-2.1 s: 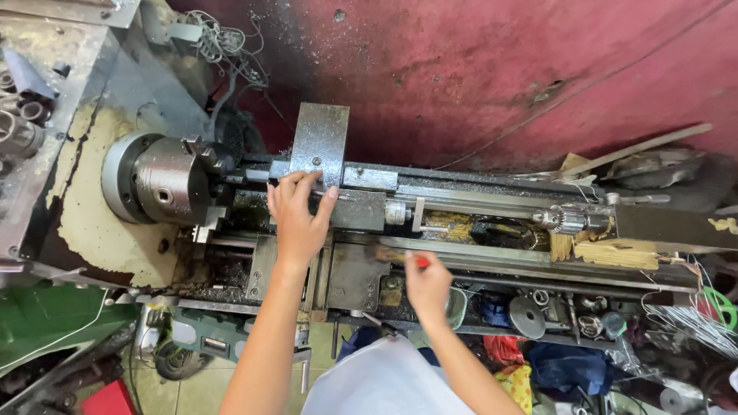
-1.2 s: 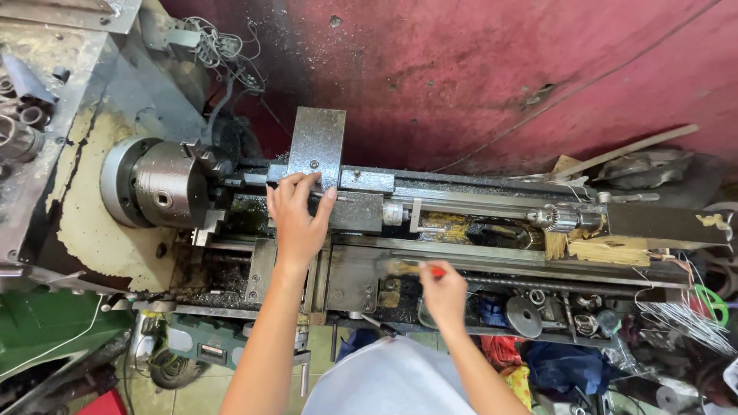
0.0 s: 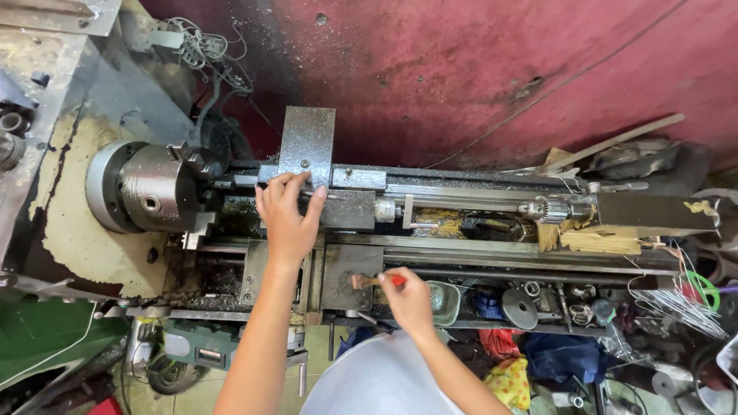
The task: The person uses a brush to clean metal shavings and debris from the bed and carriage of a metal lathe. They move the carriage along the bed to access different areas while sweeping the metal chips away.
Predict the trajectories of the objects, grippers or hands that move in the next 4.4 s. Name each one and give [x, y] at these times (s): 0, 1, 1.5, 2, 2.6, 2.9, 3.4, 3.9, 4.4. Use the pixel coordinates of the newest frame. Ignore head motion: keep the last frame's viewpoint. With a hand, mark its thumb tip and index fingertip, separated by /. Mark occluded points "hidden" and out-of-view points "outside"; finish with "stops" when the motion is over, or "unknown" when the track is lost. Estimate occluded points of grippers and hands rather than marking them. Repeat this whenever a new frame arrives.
small brush with red handle: [378, 281] [387, 295] [395, 287] [414, 261] [418, 264] [476, 273] [587, 288] [455, 278] [445, 251]
right hand: [377, 279]/[380, 278] [390, 293]/[390, 289] [396, 286]/[398, 281] [420, 260]/[422, 260] [420, 265]/[424, 263] [482, 274]/[486, 276] [589, 289]/[594, 294] [444, 284]/[448, 278] [448, 249]/[447, 251]

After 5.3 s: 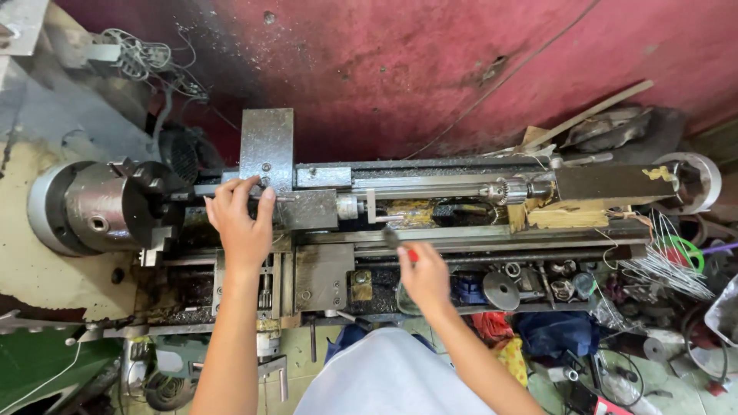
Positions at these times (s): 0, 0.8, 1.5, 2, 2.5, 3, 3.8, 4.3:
small brush with red handle: [402, 247] [332, 238] [388, 245] [518, 243] [457, 247] [412, 214] [478, 215] [394, 175]
right hand: [398, 251]/[400, 248] [332, 238]/[333, 237] [385, 244]/[385, 242] [518, 243]/[522, 244] [454, 251]/[457, 248] [411, 218]/[415, 209] [474, 218]/[479, 217] [396, 176]/[398, 172]

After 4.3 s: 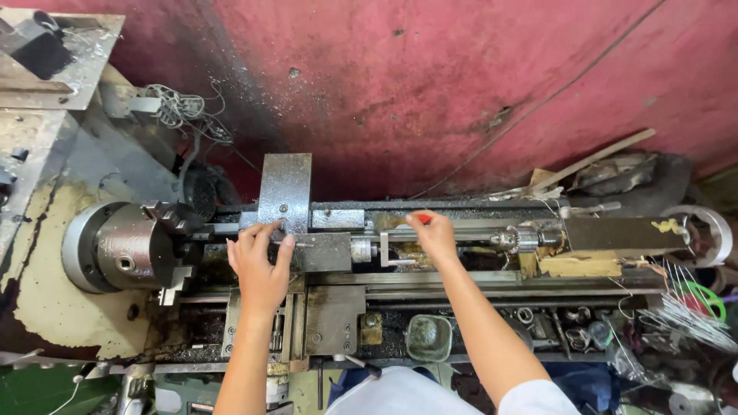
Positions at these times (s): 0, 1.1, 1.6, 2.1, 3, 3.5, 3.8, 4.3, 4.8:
small brush with red handle: [406, 219] [488, 193] [432, 300] [428, 283] [441, 296] [424, 316] [525, 325] [518, 330] [439, 316]
right hand: [408, 220]/[410, 216] [492, 192]/[494, 190] [439, 300]/[441, 298] [431, 280]/[431, 282] [432, 302]/[437, 298] [425, 324]/[426, 315] [532, 333]/[532, 325] [518, 337]/[521, 329] [439, 324]/[438, 316]

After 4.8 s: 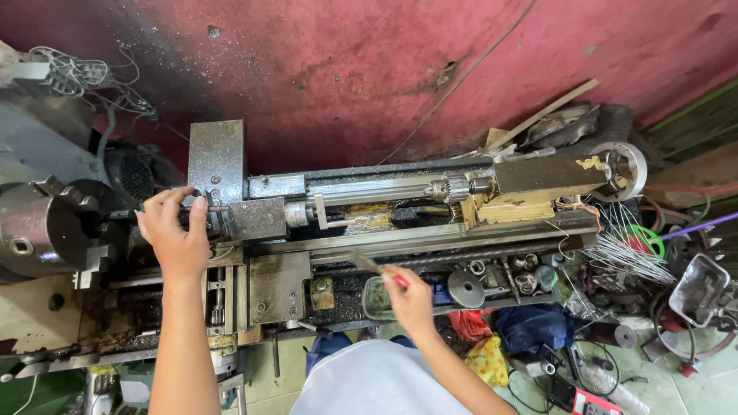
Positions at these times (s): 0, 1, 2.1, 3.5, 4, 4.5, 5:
small brush with red handle: [382, 271] [348, 247] [461, 237] [388, 238] [391, 242] [467, 238] [319, 269]
right hand: [382, 278]/[382, 271] [348, 247]/[351, 244] [457, 243]/[464, 238] [394, 241]/[396, 240] [400, 240]/[399, 240] [463, 244]/[468, 242] [322, 282]/[321, 273]

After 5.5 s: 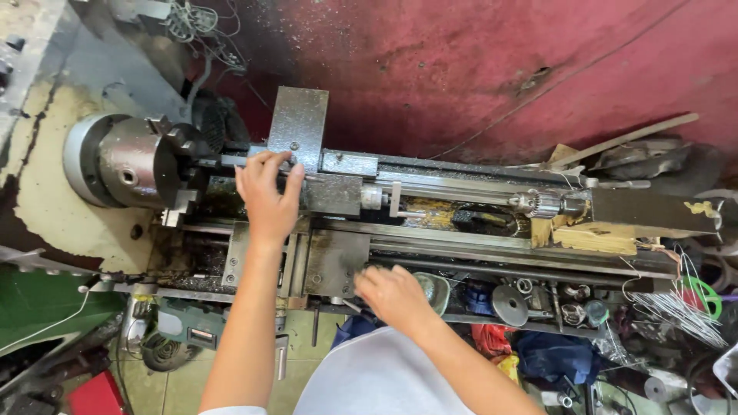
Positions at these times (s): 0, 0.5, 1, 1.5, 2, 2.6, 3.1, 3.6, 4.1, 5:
small brush with red handle: [359, 280] [348, 279] [348, 260] [333, 254] [332, 252] [335, 294] [317, 296] [316, 298] [352, 288] [272, 259]
left hand: [303, 167]/[292, 156] [303, 170]/[292, 157] [303, 171]/[293, 158] [304, 170]/[294, 157] [303, 170]/[293, 156] [301, 173]/[292, 156] [302, 172]/[293, 155] [301, 172]/[292, 155] [304, 170]/[293, 156] [238, 292]/[218, 282]
right hand: [356, 291]/[358, 284] [343, 293]/[349, 291] [343, 270]/[345, 266] [331, 266]/[329, 262] [332, 267]/[331, 263] [338, 308]/[336, 308] [325, 312]/[321, 312] [328, 320]/[327, 318] [351, 314]/[349, 308] [276, 279]/[273, 272]

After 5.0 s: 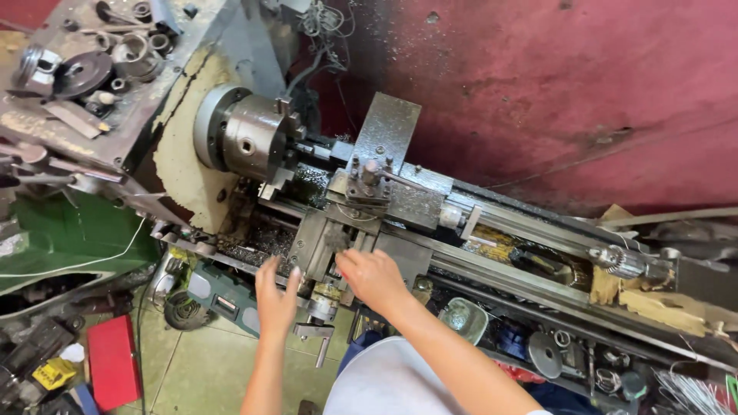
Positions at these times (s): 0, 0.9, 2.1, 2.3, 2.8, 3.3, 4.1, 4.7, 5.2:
small brush with red handle: [340, 250] [329, 248] [343, 265] [341, 262] [312, 254] [315, 247] [354, 251] [337, 276] [324, 230]
left hand: [298, 273]/[280, 259] [275, 147]/[224, 108] [268, 169]/[266, 155] [266, 196]/[267, 184] [264, 211]/[268, 193] stops
right hand: [341, 270]/[338, 263] [331, 264]/[331, 259] [344, 278]/[344, 266] [342, 275]/[342, 264] [311, 274]/[310, 273] [313, 269]/[313, 271] [348, 272]/[348, 262] [335, 289]/[340, 289] [325, 249]/[321, 246]

